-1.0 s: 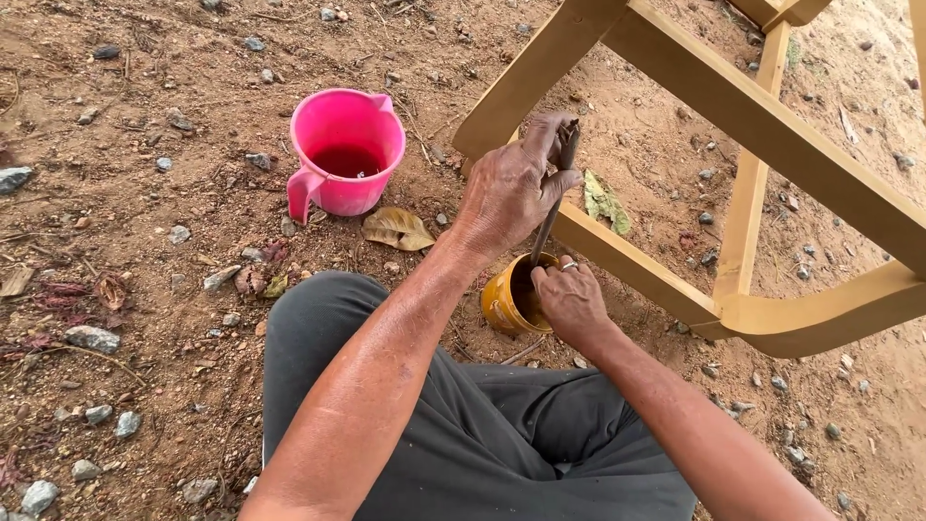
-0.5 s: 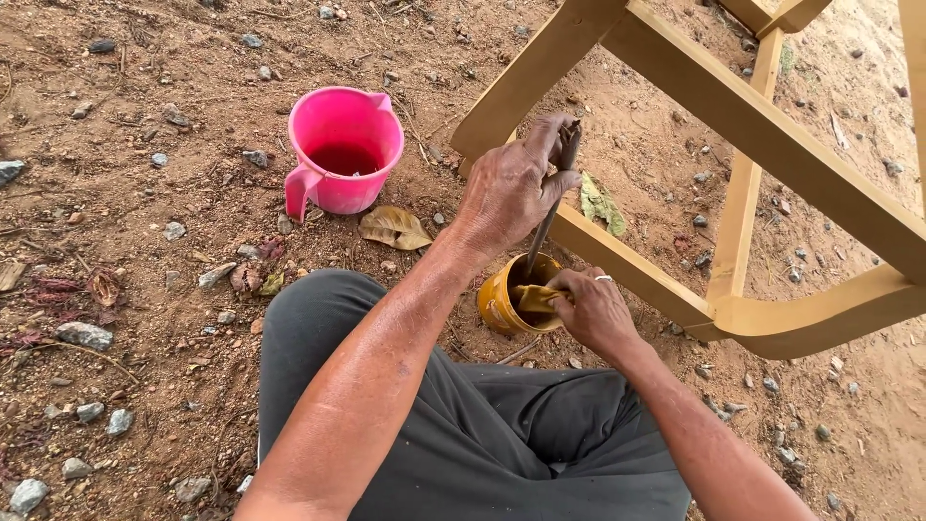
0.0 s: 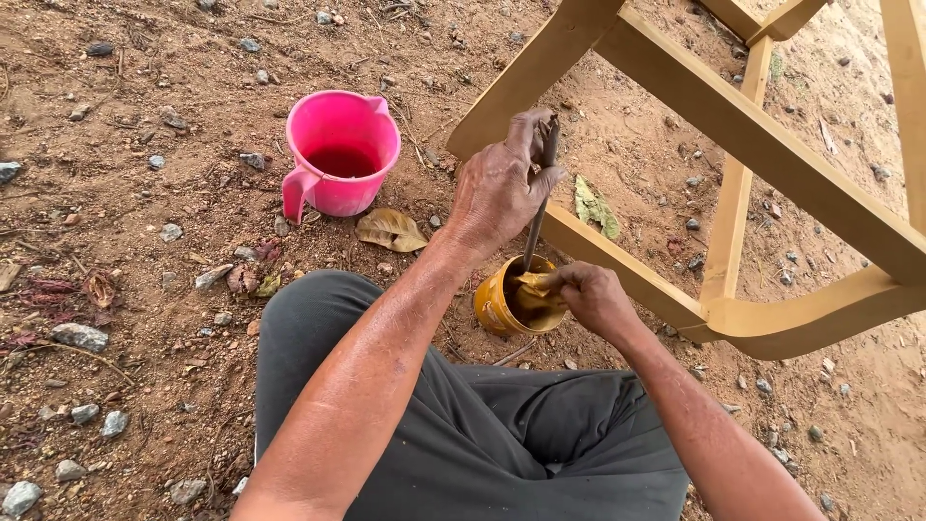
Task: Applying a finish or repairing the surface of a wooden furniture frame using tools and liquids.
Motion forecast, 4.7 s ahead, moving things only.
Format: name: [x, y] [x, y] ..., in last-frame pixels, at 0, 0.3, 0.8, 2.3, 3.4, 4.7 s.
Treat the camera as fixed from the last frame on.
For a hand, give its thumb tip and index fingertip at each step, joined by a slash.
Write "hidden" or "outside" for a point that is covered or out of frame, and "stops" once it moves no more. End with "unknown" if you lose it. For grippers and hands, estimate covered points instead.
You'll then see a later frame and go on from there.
yellow-stained rag: [537, 289] [529, 293] [537, 299] [533, 309] [534, 314] [583, 308]
left hand: [563, 173]/[545, 115] [569, 200]/[552, 160] [569, 202]/[553, 166] [563, 199]/[548, 162] [560, 198]/[545, 163] [557, 194]/[539, 148]
right hand: [565, 290]/[543, 283] [539, 297]/[538, 287] [562, 286]/[567, 290] [543, 299]/[526, 296] [543, 302]/[550, 308] [601, 297]/[575, 309]

